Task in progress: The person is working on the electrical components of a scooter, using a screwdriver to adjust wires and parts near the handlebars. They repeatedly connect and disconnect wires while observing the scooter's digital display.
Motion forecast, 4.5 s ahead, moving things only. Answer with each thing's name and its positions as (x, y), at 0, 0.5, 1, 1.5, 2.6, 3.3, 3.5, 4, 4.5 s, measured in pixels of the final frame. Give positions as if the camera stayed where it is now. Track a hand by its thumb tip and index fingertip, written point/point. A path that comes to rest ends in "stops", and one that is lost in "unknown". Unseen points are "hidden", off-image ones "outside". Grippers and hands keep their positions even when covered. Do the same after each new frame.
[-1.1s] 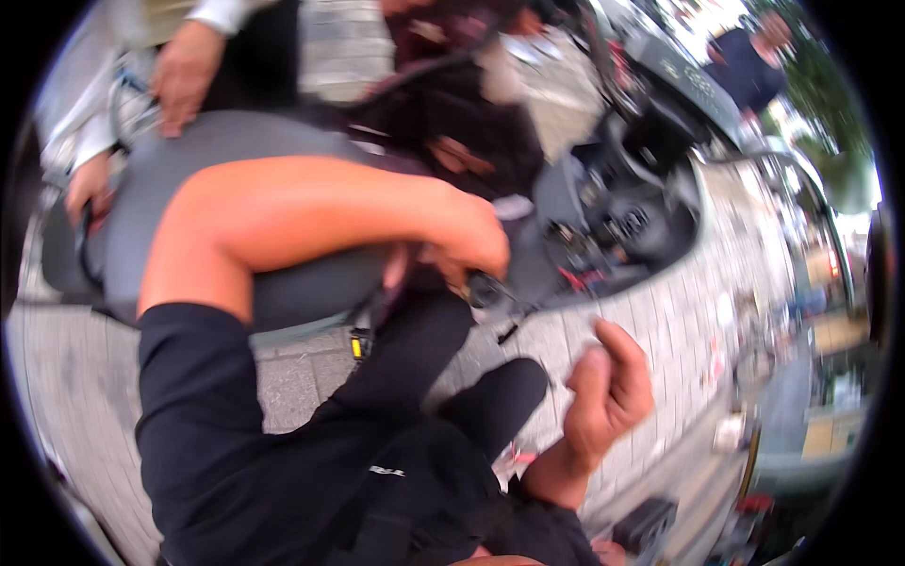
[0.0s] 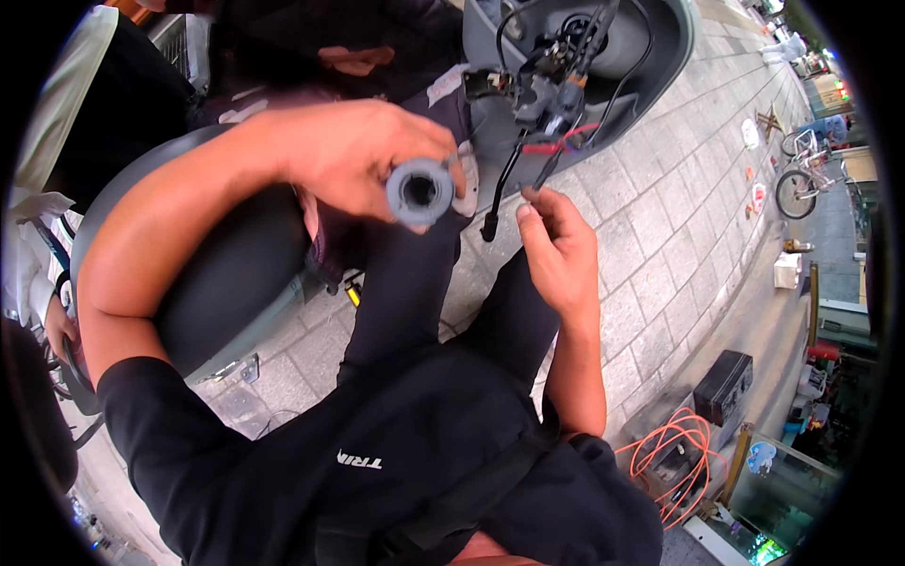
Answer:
black throttle twist grip with cable: (420, 194) (428, 174) (466, 169) (493, 230) (483, 203) stops
left hand: (411, 223)/(456, 197) (425, 229)/(460, 192) (449, 235)/(490, 183) (467, 238)/(530, 187) (493, 194)/(507, 165) stops
right hand: (525, 214)/(529, 199) (483, 252)/(495, 220) (490, 225)/(461, 191) (535, 273)/(452, 256) (466, 263)/(450, 231) (465, 264)/(452, 225) (465, 265)/(452, 228) stops

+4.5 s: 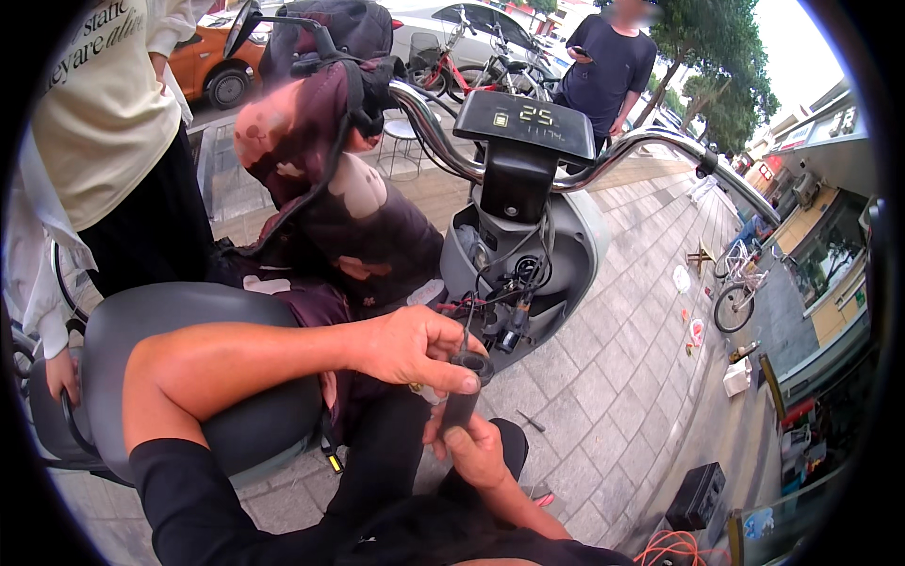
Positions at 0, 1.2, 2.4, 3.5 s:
black throttle twist grip with cable: (462, 392) (459, 373) (453, 376) (449, 382)
left hand: (471, 384)/(478, 365) (466, 381)/(467, 352) (466, 379)/(458, 353) (474, 373)/(473, 344)
right hand: (448, 432)/(433, 409) (570, 240)/(561, 215) (580, 236)/(569, 248) (556, 238)/(563, 236)

